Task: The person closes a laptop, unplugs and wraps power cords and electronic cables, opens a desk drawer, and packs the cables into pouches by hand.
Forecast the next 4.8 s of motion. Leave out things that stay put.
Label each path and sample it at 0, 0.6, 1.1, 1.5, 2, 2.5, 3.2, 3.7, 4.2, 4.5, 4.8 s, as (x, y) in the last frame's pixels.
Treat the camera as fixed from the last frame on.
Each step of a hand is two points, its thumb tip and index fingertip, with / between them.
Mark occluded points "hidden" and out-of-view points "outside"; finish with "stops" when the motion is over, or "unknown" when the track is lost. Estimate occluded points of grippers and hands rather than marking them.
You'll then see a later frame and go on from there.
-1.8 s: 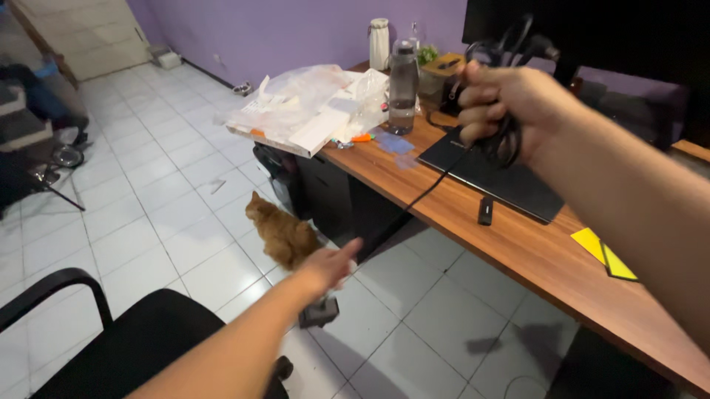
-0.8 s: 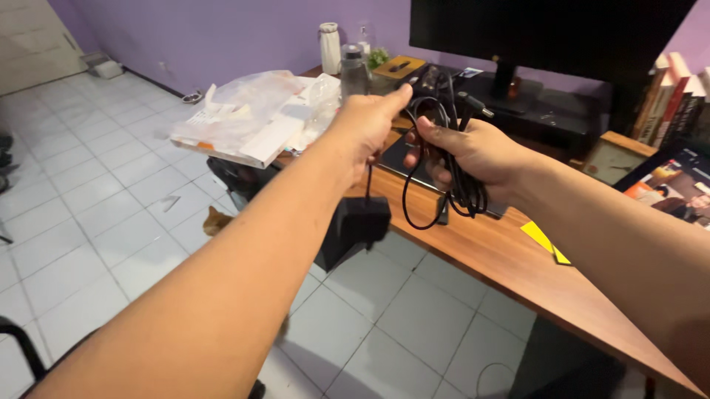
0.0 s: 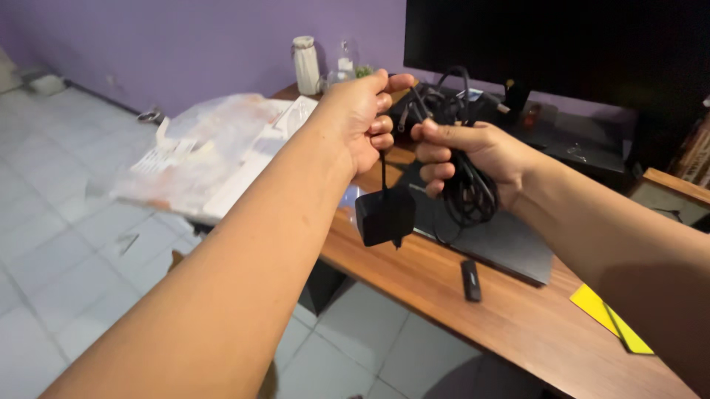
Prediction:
black laptop charger with cable: (444, 161) (403, 106) (432, 101) (452, 79) (452, 98) (418, 91) (412, 113) (414, 116) (409, 121) (422, 117) (428, 115)
left hand: (385, 69)/(410, 83) (384, 54)/(396, 58) (424, 63)/(428, 61) (449, 46)/(454, 71) (462, 112)/(458, 128) (435, 87)/(421, 93) (431, 114)/(420, 112) (427, 115)/(431, 117) (421, 107)/(419, 117) (437, 101)/(435, 113) (444, 98)/(445, 112)
right hand: (427, 120)/(419, 136) (405, 52)/(396, 73) (418, 64)/(414, 79) (442, 34)/(438, 62) (443, 60)/(439, 85) (439, 76)/(440, 65) (431, 102)/(423, 87) (451, 102)/(445, 94) (482, 115)/(470, 113) (466, 92)/(457, 97) (453, 97)/(449, 104)

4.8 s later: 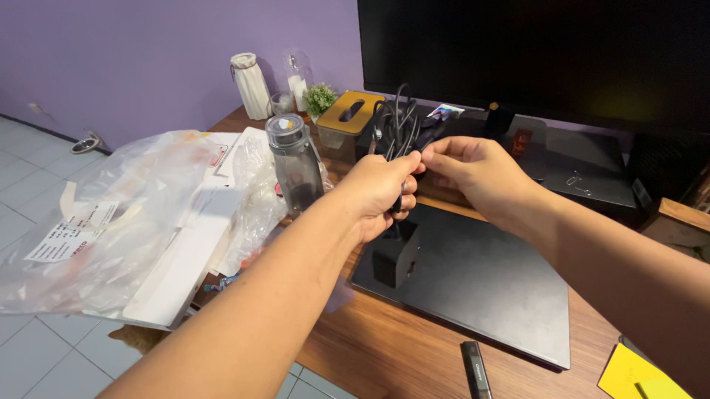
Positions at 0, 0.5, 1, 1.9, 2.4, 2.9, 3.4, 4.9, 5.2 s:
black laptop charger with cable: (396, 177) (426, 185) (445, 248) (396, 235) (404, 190) (406, 178) (453, 161) (437, 207) (430, 213)
left hand: (415, 154)/(419, 172) (441, 170)/(433, 195) (453, 280)/(431, 288) (412, 220)/(396, 224) (415, 162)/(411, 178) (412, 147)/(428, 157) (457, 130)/(446, 168) (451, 181)/(447, 221) (449, 188)/(447, 219)
right hand: (427, 153)/(422, 160) (436, 200)/(422, 198) (460, 206)/(436, 209) (408, 195)/(404, 190) (425, 182)/(416, 177) (428, 178)/(422, 175) (443, 188)/(445, 194) (456, 181)/(451, 174) (442, 190)/(438, 182)

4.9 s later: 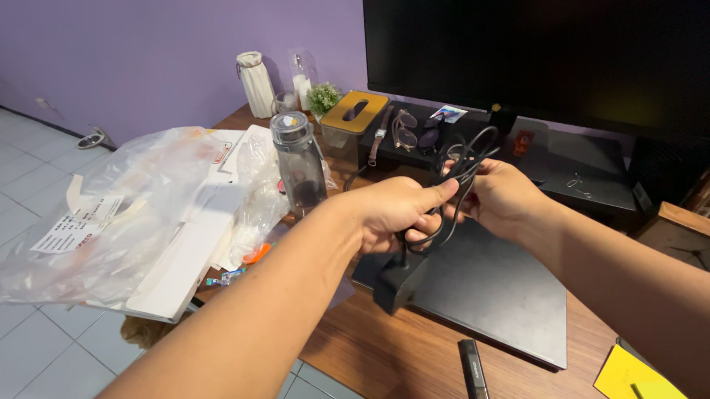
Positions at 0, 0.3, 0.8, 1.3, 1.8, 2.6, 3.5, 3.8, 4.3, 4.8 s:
black laptop charger with cable: (438, 205) (431, 210) (407, 217) (411, 206) (427, 191) (456, 227) (423, 254) (436, 240) (425, 193) (433, 216)
left hand: (452, 178)/(448, 218) (450, 185)/(447, 216) (432, 197)/(423, 211) (431, 181)/(414, 204) (436, 159)/(434, 208) (456, 249)/(430, 243) (455, 218)/(439, 235) (453, 186)/(451, 220) (424, 140)/(430, 170) (427, 182)/(445, 217)
right hand: (457, 180)/(452, 173) (443, 188)/(439, 181) (433, 188)/(429, 178) (431, 160)/(429, 164) (439, 187)/(429, 186) (444, 210)/(440, 202) (436, 205)/(448, 188) (462, 200)/(462, 183) (491, 225)/(489, 237) (461, 243)/(463, 200)

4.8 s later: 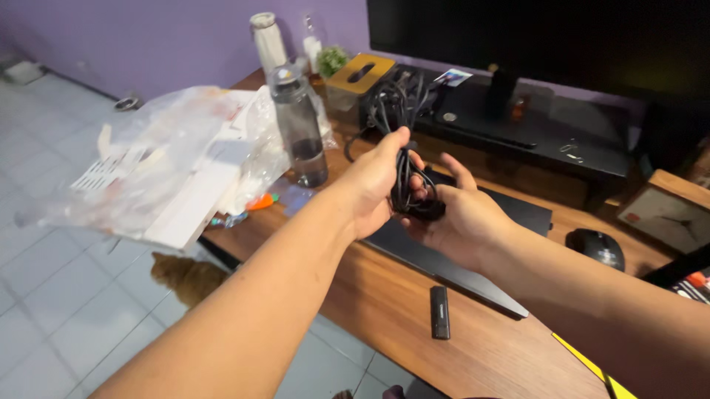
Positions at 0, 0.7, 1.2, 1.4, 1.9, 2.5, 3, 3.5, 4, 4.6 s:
black laptop charger with cable: (407, 166) (306, 221) (186, 234) (171, 246) (141, 230) (83, 225) (96, 256) (112, 241) (134, 258) (72, 252)
dark desk drawer: hidden hidden hidden (268, 254) (268, 254) (268, 254) (268, 254) (268, 254) (250, 241) (214, 260)
left hand: (400, 132)/(413, 165) (347, 203)/(329, 199) (208, 239)/(217, 245) (162, 246)/(174, 264) (119, 241)/(139, 242) (139, 201)/(164, 217) (141, 198)/(154, 203) (203, 237)/(213, 237) (212, 220)/(222, 230) (128, 264)/(165, 285)
right hand: (431, 193)/(442, 157) (341, 179)/(332, 205) (261, 204)/(250, 222) (250, 213)/(240, 231) (220, 192)/(218, 208) (167, 199)/(164, 204) (167, 236)/(167, 242) (164, 224)/(181, 222) (179, 241)/(195, 238) (135, 233)/(152, 235)

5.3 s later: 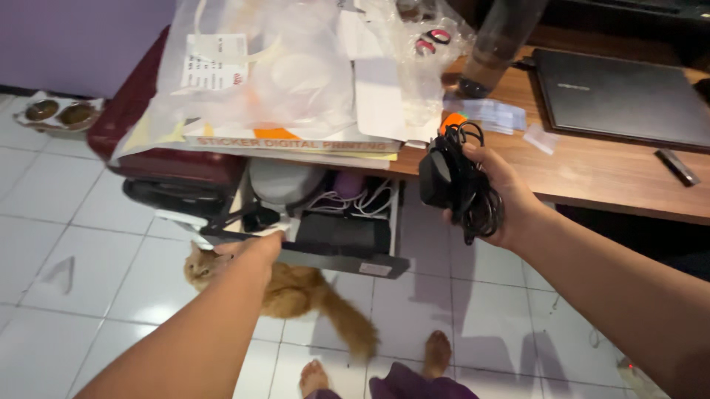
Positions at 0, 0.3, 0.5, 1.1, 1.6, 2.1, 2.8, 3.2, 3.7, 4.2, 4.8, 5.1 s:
black laptop charger with cable: (458, 181) (410, 211) (395, 227) (468, 183) (512, 135) (511, 131) stops
dark desk drawer: (313, 216) (315, 233) (316, 239) (323, 243) stops
grey oval zip case: (285, 181) (285, 181) (285, 181) (285, 181) (308, 173) (302, 180) (281, 204) (299, 153) (358, 37) (322, 67) stops
purple glasses case: (349, 184) (349, 184) (349, 184) (349, 184) (349, 184) (349, 184) (349, 184) (349, 184) (349, 184) (349, 184) (341, 216) (315, 220)
left hand: (280, 226)/(236, 241) (282, 263)/(188, 233) (281, 279)/(196, 227) (303, 263)/(228, 209) (328, 221)/(270, 170) (327, 226)/(283, 169) (274, 206)/(241, 180) (330, 197)/(286, 135) (263, 118)/(233, 70) (258, 191)/(254, 187) (225, 215)/(240, 215) (220, 212)/(235, 211)
right hand: (469, 146)/(441, 157) (401, 201)/(397, 191) (382, 225)/(382, 216) (462, 176)/(459, 176) (511, 125)/(511, 124) (508, 134)/(521, 129) (348, 215)/(350, 206) (326, 131)/(318, 183) (379, 23)/(375, 50) (365, 171)/(364, 177) (326, 221)/(347, 179) (303, 227)/(320, 182)

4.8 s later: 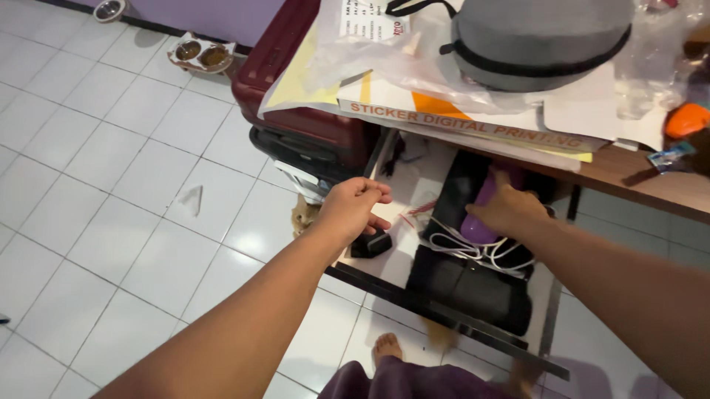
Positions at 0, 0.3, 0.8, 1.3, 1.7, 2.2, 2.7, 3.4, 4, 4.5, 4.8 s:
purple glasses case: (486, 208) (467, 212) (397, 209) (403, 201) (391, 203) (391, 203) (391, 203) (391, 203) hidden hidden hidden
flat black pouch: (457, 199) (457, 199) (457, 199) (457, 199) (466, 204) (463, 209) (454, 204) (435, 217) (425, 219) (422, 219) (425, 241)
tangled white cables: (475, 249) (475, 249) (475, 249) (475, 249) (475, 249) (475, 249) (475, 249) (466, 257) (507, 247) (507, 253) (493, 246)
small black pouch: hidden hidden (537, 205) (537, 205) (537, 205) (537, 205) (537, 205) (496, 243) (560, 240) (511, 210) (489, 199)
left hand: (376, 190)/(387, 191) (372, 186)/(384, 186) (413, 189)/(402, 193) (409, 217)/(394, 199) (462, 218)/(436, 205) (461, 204)/(438, 201) (445, 205)/(436, 213) (419, 235)/(396, 232) (413, 229)/(402, 223) (417, 242)/(388, 213) (456, 194)/(444, 173)
right hand: (467, 211)/(499, 165) (452, 217)/(477, 167) (414, 233)/(434, 184) (523, 253)/(518, 248) (586, 274)/(568, 265) (593, 280)/(575, 274) (523, 260)/(511, 263) (511, 258)/(520, 267) (590, 227)/(603, 238) (540, 218)/(546, 212) (532, 221)/(535, 211)

